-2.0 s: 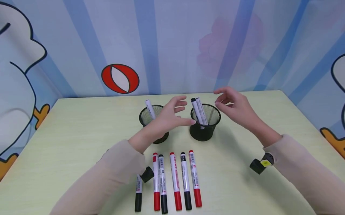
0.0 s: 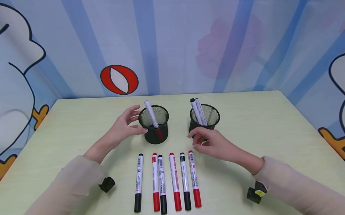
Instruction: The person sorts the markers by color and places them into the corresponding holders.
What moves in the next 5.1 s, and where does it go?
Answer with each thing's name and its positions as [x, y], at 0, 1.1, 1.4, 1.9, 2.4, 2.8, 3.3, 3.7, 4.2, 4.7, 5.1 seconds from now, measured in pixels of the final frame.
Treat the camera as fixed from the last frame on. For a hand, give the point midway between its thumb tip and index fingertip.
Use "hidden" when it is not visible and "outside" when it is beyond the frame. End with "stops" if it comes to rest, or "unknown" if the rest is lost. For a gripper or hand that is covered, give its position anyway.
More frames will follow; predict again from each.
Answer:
white marker with red cap: [195, 179] [195, 179] [195, 179] [198, 177] [200, 177] [201, 175] [200, 172] [200, 168] [199, 162] [194, 154] [189, 141]
left hand: [145, 116] [153, 121] stops
right hand: [189, 140] [187, 151] [187, 152] [188, 152] [188, 153] [188, 150] [189, 148] [189, 144] [189, 136] [185, 129] [181, 116]

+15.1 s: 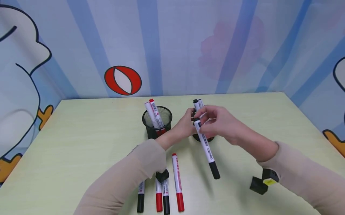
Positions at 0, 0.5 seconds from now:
white marker with black cap: [207, 149] [215, 111]
right hand: [196, 123] [209, 90]

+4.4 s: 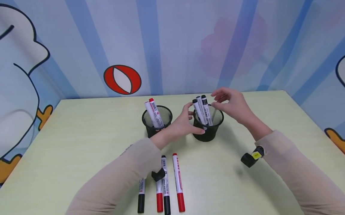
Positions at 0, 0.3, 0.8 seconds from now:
left hand: [195, 115] [193, 113] [190, 107]

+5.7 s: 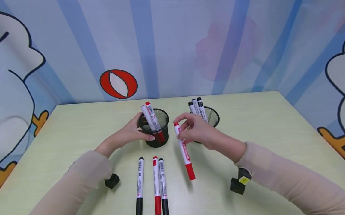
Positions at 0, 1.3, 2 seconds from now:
white marker with red cap and red lettering: [184, 152] [184, 131] [179, 117]
right hand: [175, 128] [177, 110] [174, 98]

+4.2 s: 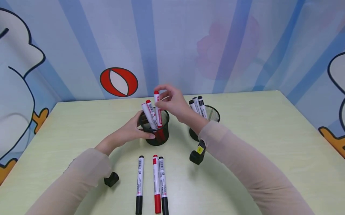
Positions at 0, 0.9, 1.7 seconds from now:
right hand: [156, 98] [152, 107] [155, 103]

